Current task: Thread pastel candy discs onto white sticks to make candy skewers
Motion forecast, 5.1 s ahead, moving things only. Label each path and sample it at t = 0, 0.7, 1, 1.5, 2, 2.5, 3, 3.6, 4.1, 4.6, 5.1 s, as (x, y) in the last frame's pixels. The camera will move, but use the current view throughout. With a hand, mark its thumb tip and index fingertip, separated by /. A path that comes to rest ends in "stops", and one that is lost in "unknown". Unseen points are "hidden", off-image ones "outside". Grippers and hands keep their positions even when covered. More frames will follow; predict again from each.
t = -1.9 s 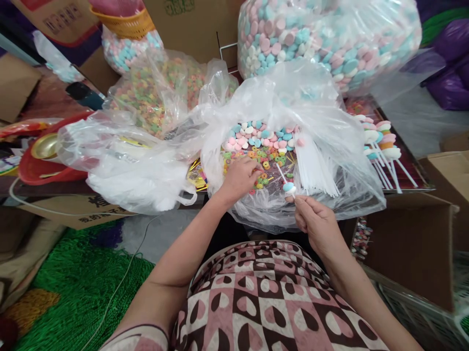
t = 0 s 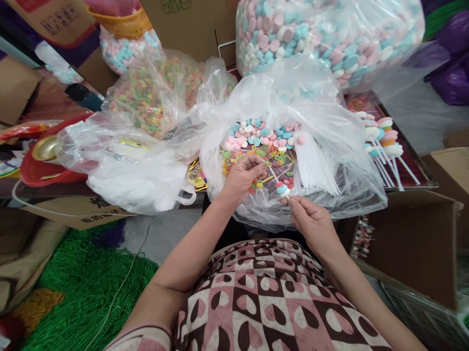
candy skewer with blue disc: (282, 190) (288, 184) (286, 187) (290, 185) (293, 173) (291, 174) (297, 168) (293, 173) (286, 192) (284, 195) (285, 190)
white candy disc: hidden hidden hidden hidden (276, 173) (285, 186) (290, 183) (284, 184) (264, 167) (266, 171) (271, 174)
pink candy disc: hidden hidden hidden hidden hidden hidden (274, 173) (283, 187) (262, 165) (264, 168) (270, 171)
left hand: (270, 162)/(261, 164) (266, 154)/(270, 154) (242, 140)/(242, 145) (245, 145)/(247, 144) (275, 174)/(276, 173) (256, 146)/(257, 143) (275, 170)/(278, 172) (292, 187)/(288, 182) (268, 166)/(266, 163) (273, 172)/(266, 167) (275, 173)/(273, 169)
right hand: (289, 199)/(279, 204) (289, 195)/(284, 199) (287, 198)/(282, 202) (290, 196)/(286, 200) (289, 186)/(286, 183) (285, 187)/(286, 188) (292, 183)/(294, 185) (286, 182)/(289, 190) (291, 204)/(283, 206) (290, 207)/(285, 212) (292, 200)/(283, 204)

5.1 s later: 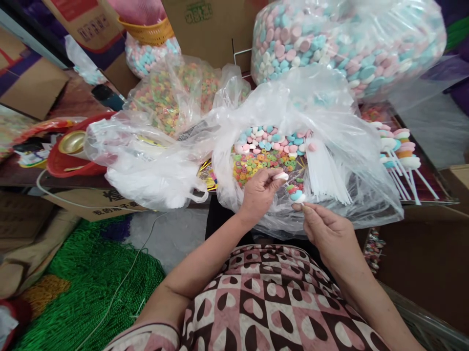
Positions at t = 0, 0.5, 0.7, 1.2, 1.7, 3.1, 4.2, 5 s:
candy skewer with blue disc: (296, 194) (316, 183) (315, 184) (312, 185) (296, 188) (294, 194) (333, 185) (323, 185)
white candy disc: (282, 177) (314, 175) (315, 177) (311, 178) (294, 183) (290, 189) (332, 178) (321, 179)
pink candy disc: (281, 175) (314, 172) (314, 173) (311, 174) (292, 179) (288, 185) (331, 173) (320, 174)
left hand: (286, 178)/(283, 173) (276, 164)/(281, 157) (277, 165)/(275, 165) (275, 163)/(275, 165) (283, 166)/(286, 167) (286, 169)/(284, 173) (284, 176)/(284, 181) (301, 183)/(298, 180)
right hand: (303, 204)/(292, 209) (315, 193)/(306, 200) (319, 192)/(307, 199) (314, 194)/(302, 201) (300, 198)/(294, 206) (299, 206)/(294, 213) (335, 195)/(327, 204) (327, 195)/(320, 205)

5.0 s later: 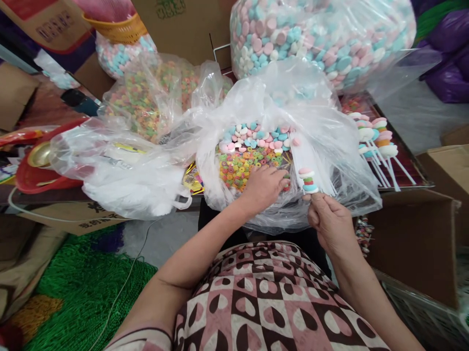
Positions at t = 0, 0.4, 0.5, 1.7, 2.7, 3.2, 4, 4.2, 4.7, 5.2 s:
candy skewer with blue disc: (309, 181) (308, 183) (309, 183) (274, 190) (274, 188) (289, 183) (290, 163) (278, 167) (281, 165) (284, 166)
white candy disc: (306, 175) (307, 177) (307, 177) (271, 184) (273, 184) (289, 181) (288, 159) (276, 164) (280, 163) (283, 161)
pink candy disc: (305, 171) (306, 173) (307, 173) (269, 181) (272, 181) (288, 177) (287, 155) (274, 160) (279, 159) (282, 157)
white candy disc: hidden hidden hidden hidden hidden hidden (266, 176) (272, 185) (272, 184) (268, 181)
left hand: (288, 180)/(285, 177) (274, 163)/(277, 164) (270, 163)/(271, 164) (267, 168)/(257, 168) (278, 168)/(274, 178) (263, 143)/(258, 137) (269, 175)/(261, 177) (276, 188)/(268, 186) (278, 183)/(272, 181) (272, 180)/(268, 178)
right hand: (312, 191)/(307, 201) (312, 193)/(307, 203) (312, 192)/(307, 204) (281, 201)/(275, 209) (275, 197)/(271, 207) (291, 196)/(286, 205) (285, 180)/(285, 190) (275, 183)/(274, 186) (276, 184)/(278, 190) (285, 184)/(279, 185)

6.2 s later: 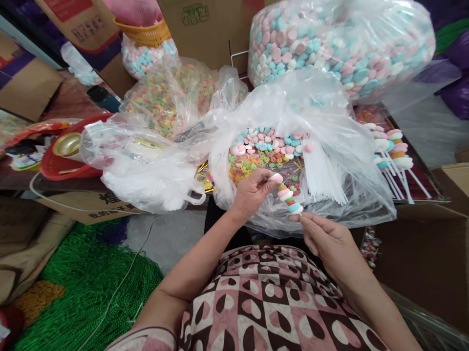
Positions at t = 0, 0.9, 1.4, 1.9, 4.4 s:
candy skewer with blue disc: (289, 200) hidden hidden (273, 196) hidden
white candy disc: (278, 180) (282, 164) (278, 172) (273, 181) hidden
left hand: (279, 179)/(275, 179) (291, 166)/(280, 162) unknown

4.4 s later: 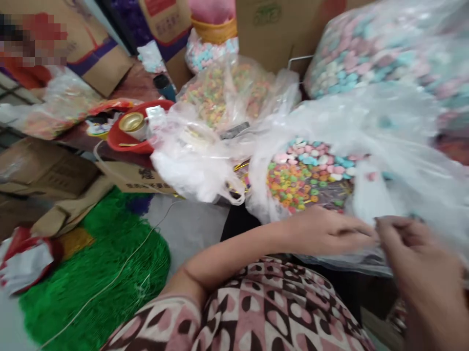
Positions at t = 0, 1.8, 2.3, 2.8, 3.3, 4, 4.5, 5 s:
white skewer stick: hidden hidden hidden hidden (389, 227) (362, 244) (343, 215) (335, 218)
white candy disc: hidden hidden hidden (343, 198) (354, 204) (326, 195) (326, 195) (328, 199)
pink candy disc: hidden hidden hidden (336, 191) (333, 192) (323, 193) (323, 193) (327, 195)
left hand: (372, 245)/(382, 246) (287, 163)/(287, 160) (296, 168)/(300, 160) (356, 197)/(338, 190) (346, 190)/(335, 193) (339, 193)/(327, 191) (333, 192)/(330, 190) (324, 200)/(333, 191)

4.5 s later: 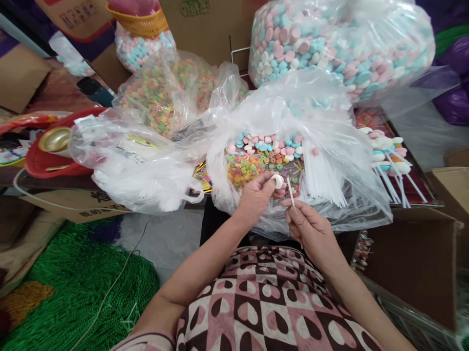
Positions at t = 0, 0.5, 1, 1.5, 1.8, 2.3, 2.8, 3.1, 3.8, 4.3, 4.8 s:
white skewer stick: (292, 196) (288, 200) (289, 206) (287, 202) (299, 184) (311, 189) (288, 195) (290, 195) (291, 192) (290, 193) (302, 187)
white candy disc: (278, 181) (281, 184) (285, 193) (279, 188) (303, 194) (311, 196) (292, 203) (292, 200) (294, 200) (294, 200) (304, 198)
pink candy disc: (275, 180) (279, 181) (283, 190) (277, 185) (301, 189) (310, 192) (290, 199) (291, 196) (293, 196) (292, 196) (303, 194)
left hand: (281, 177)/(281, 176) (277, 186)/(283, 176) (281, 194)/(290, 187) (276, 190)/(281, 185) (281, 190)/(288, 182) (273, 182)/(272, 184) (278, 168)/(274, 171) (284, 180)/(284, 183) (276, 168)/(279, 170) (283, 177)/(285, 178) (263, 163)/(268, 162)
right hand: (290, 207)/(278, 205) (288, 210)/(278, 209) (285, 207)/(276, 212) (286, 208)/(279, 215) (300, 197)/(296, 208) (308, 199)/(301, 206) (292, 208)/(283, 214) (292, 204)/(284, 211) (294, 205)/(287, 211) (293, 205)/(286, 212) (301, 202)/(296, 209)

